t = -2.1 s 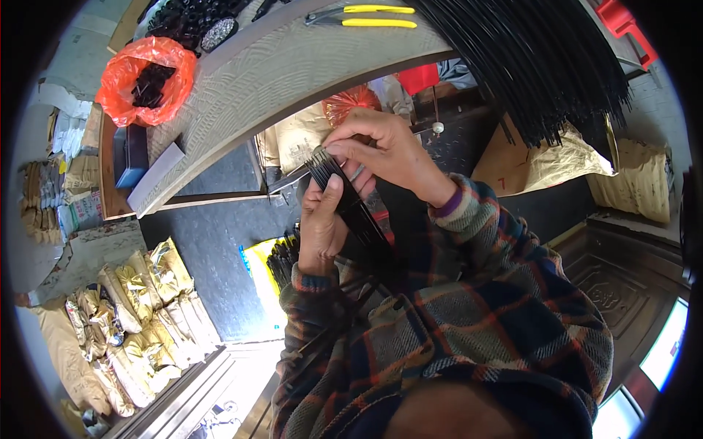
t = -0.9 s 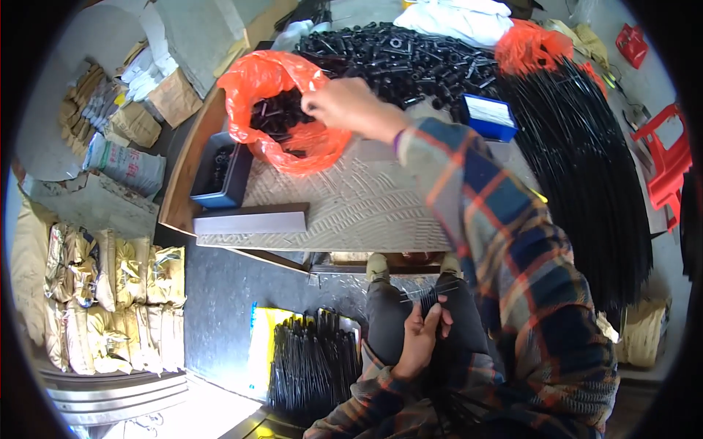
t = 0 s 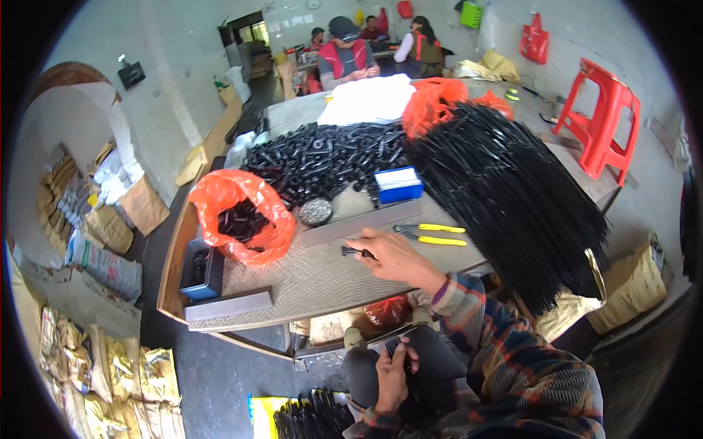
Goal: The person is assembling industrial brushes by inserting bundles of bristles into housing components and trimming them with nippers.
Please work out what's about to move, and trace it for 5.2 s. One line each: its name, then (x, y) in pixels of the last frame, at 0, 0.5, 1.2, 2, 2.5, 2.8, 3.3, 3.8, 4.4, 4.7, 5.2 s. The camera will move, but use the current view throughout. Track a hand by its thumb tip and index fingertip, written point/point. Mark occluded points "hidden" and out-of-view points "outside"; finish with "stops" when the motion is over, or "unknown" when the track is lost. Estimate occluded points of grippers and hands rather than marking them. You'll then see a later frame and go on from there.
bundle of thin black rods: (402, 362) (420, 372) (432, 371) (442, 380) (440, 380) (441, 375) (426, 381) (429, 385) (432, 388) (430, 391) (429, 394)
black plastic tube housing: (368, 254) (436, 289) (430, 301) (421, 323) (420, 328) (425, 328) (455, 345) (456, 348) (441, 359) (443, 366) (436, 374)
slim black plastic stem: (348, 251) (411, 307) (420, 331) (419, 353) (417, 358) (416, 359) (391, 354) (390, 358) (394, 357) (393, 361) (394, 363)
left hand: (402, 346)/(407, 341) (406, 351)/(415, 348) (412, 352)/(421, 350) (427, 370)/(417, 359) (424, 369)/(412, 359) (423, 371)/(411, 360) (406, 372)/(398, 363) (408, 376)/(395, 367) (407, 377)/(394, 366) (402, 374)/(393, 369) (401, 378)/(398, 367)
right hand: (358, 260)/(347, 246) (417, 301)/(411, 296) (415, 322)/(408, 321) (410, 349)/(411, 344) (410, 355)/(412, 347) (411, 357)/(411, 350) (434, 347)/(423, 346) (432, 356)/(427, 354) (420, 375)/(418, 371) (420, 377)/(419, 376) (416, 380)/(414, 363)

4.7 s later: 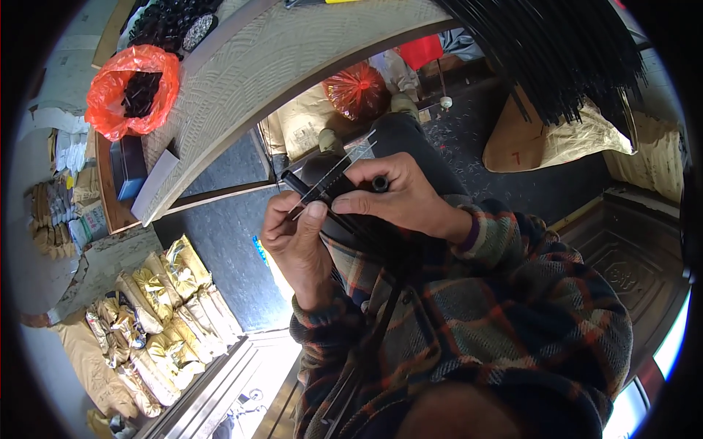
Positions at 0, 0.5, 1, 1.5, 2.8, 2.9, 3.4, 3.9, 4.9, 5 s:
bundle of thin black rods: (362, 228) (362, 234) (360, 236) (363, 239) (383, 231) (382, 234) (379, 231) (371, 237) (361, 243) (362, 245)
black plastic tube housing: (379, 184) (372, 199) (368, 197) (365, 195) (307, 141) (307, 141) (306, 146) (299, 152) (266, 185) (266, 189)
left hand: (314, 204)/(301, 197) (307, 214)/(309, 193) (301, 214)/(307, 196) (304, 217)/(315, 196) (346, 186)/(338, 174) (345, 187)/(334, 170) (341, 187)/(324, 162) (326, 198)/(318, 175) (291, 223)/(297, 180) (292, 228)/(299, 184)
right hand: (340, 208)/(341, 204) (336, 212)/(333, 182) (334, 214)/(335, 209) (336, 216)/(337, 214) (288, 165)/(279, 137) (288, 166)/(285, 139) (279, 167)/(289, 145) (343, 205)/(348, 94) (327, 213)/(327, 213) (328, 220)/(327, 217)

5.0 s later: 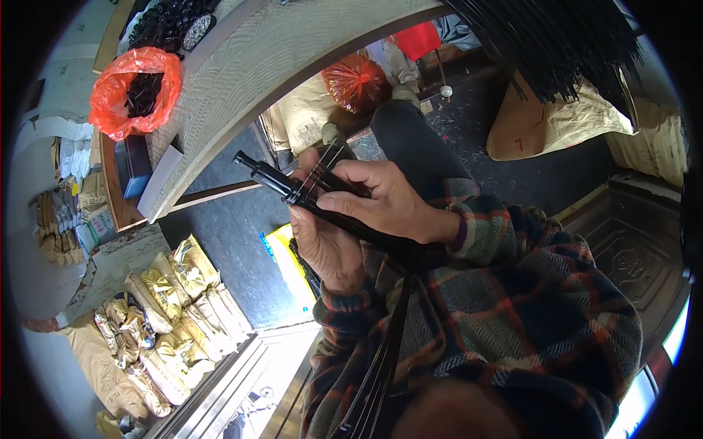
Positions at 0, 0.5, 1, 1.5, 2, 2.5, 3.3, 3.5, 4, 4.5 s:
bundle of thin black rods: (362, 227) (367, 223) (369, 176) (362, 216) (281, 240) (294, 244) (296, 250) stops
black plastic tube housing: (265, 175) (260, 175) (247, 196) (237, 213) (229, 227) (228, 238) (236, 243) (234, 244) (232, 249) (238, 251)
left hand: (291, 211)/(297, 168) (290, 212)/(294, 166) (291, 231)/(306, 155) (310, 202)/(261, 186) (257, 241)/(248, 226) (257, 250)/(251, 223) (263, 253)/(263, 233) (261, 252)/(265, 234) (260, 257)/(262, 235) (264, 258)/(268, 229)
right hand: (327, 203)/(327, 200) (324, 197)/(313, 196) (381, 137)/(370, 108) (330, 166)/(328, 149) (282, 232)/(279, 217) (280, 242)/(275, 226) (293, 245)/(291, 228) (292, 243)/(291, 228) (285, 245)/(281, 233) (291, 247)/(288, 231)

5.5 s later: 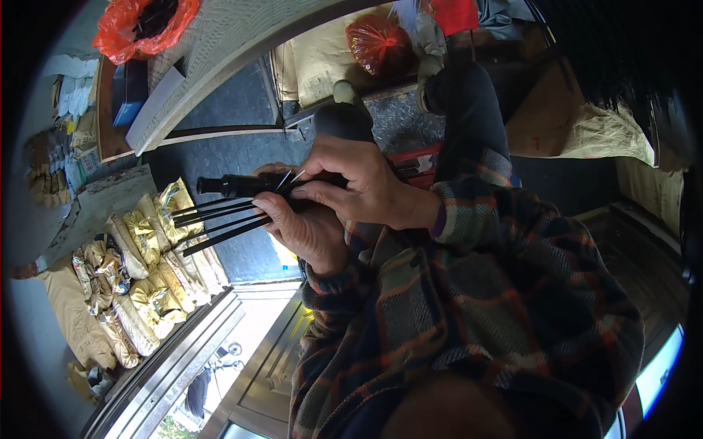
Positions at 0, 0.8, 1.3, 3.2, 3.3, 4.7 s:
bundle of thin black rods: (294, 200) (283, 208) (282, 220) (324, 166) (326, 166) (338, 260)
black plastic tube housing: (228, 185) (226, 206) (237, 219) (330, 134) (331, 133) (367, 258)
yellow-handled nippers: hidden hidden hidden (442, 107) (444, 108) (479, 228)
left hand: (254, 205)/(266, 170) (250, 223)/(280, 175) (272, 228)/(292, 185) (350, 145)/(337, 127) (351, 145)/(337, 127) (404, 255)/(405, 184)
right hand: (302, 193)/(307, 178) (305, 208)/(309, 188) (306, 206)/(297, 168) (440, 62)/(435, 68) (443, 64)/(439, 69) (526, 231)/(487, 198)

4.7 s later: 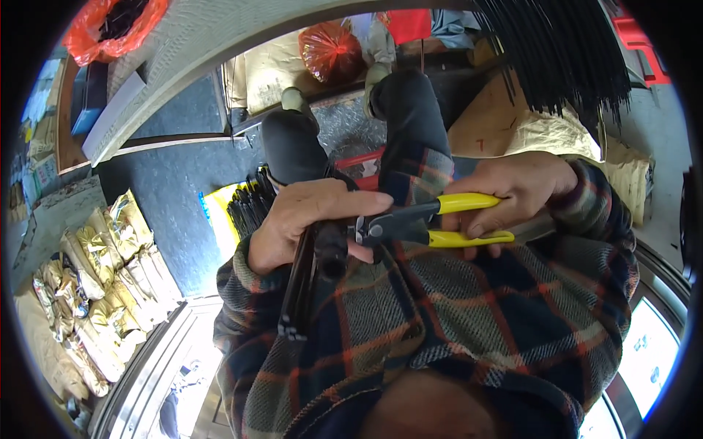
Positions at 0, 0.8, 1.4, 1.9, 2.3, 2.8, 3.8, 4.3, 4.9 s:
bundle of thin black rods: (305, 258) (284, 222) (231, 233) (229, 223) (228, 227) (218, 220) (217, 245) (211, 226) (216, 171)
black plastic tube housing: (332, 255) (290, 188) (216, 212) (209, 203) (213, 212) (205, 201) (215, 231) (199, 203) (239, 119)
yellow-handled nippers: (431, 223) (391, 143) (314, 118) (273, 112) (256, 111) (319, 124) (361, 196) (325, 142) (344, 176)
left hand: (364, 251)/(364, 187) (360, 204)/(324, 146) (290, 178)/(229, 127) (283, 172)/(218, 131) (284, 175)/(227, 128) (277, 169)/(221, 116) (289, 248)/(285, 172) (273, 202)/(263, 146) (195, 175)/(295, 127)
right hand: (474, 224)/(437, 197) (437, 135)/(414, 115) (327, 176)/(309, 136) (282, 191)/(277, 152) (275, 170)/(280, 158) (324, 117)/(296, 104) (394, 217)/(343, 161) (371, 131)/(348, 115) (387, 188)/(389, 216)

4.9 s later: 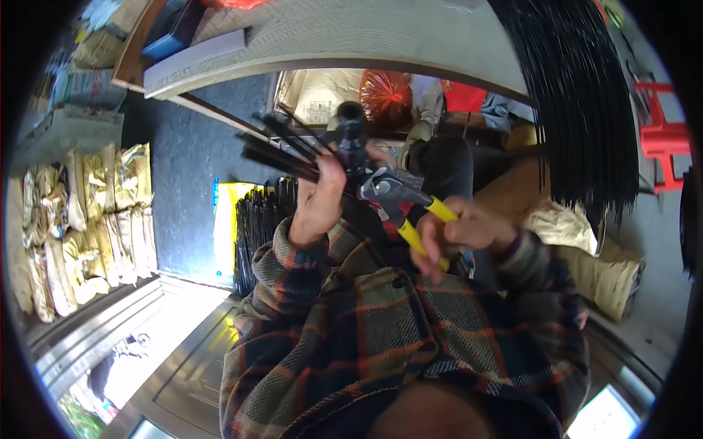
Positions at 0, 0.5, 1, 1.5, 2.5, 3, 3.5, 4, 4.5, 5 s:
bundle of thin black rods: (308, 165) (268, 168) (266, 182) (280, 168) (293, 165) (245, 174) (285, 224) (306, 218) (302, 216) (285, 211)
black plastic tube housing: (350, 130) (291, 128) (269, 145) (259, 141) (294, 146) (241, 146) (300, 175) (316, 170) (315, 170) (286, 168)
yellow-handled nippers: (412, 212) (373, 185) (378, 173) outside outside outside (412, 113) (392, 126) (423, 121) (404, 166)
left hand: (308, 159)/(379, 157) (276, 163)/(341, 156) (276, 176)/(330, 151) (255, 159)/(302, 132) (288, 150)/(324, 139) (249, 149)/(296, 127) (292, 204)/(354, 177) (319, 200)/(362, 175) (323, 200)/(355, 168) (299, 197)/(341, 156)
right hand: (449, 231)/(434, 256) (386, 216)/(387, 204) (398, 197)/(381, 158) (375, 30)/(381, 26) outside outside (359, 179)/(361, 166) (375, 189)/(375, 182) (363, 198)/(369, 179) (423, 177)/(413, 162)

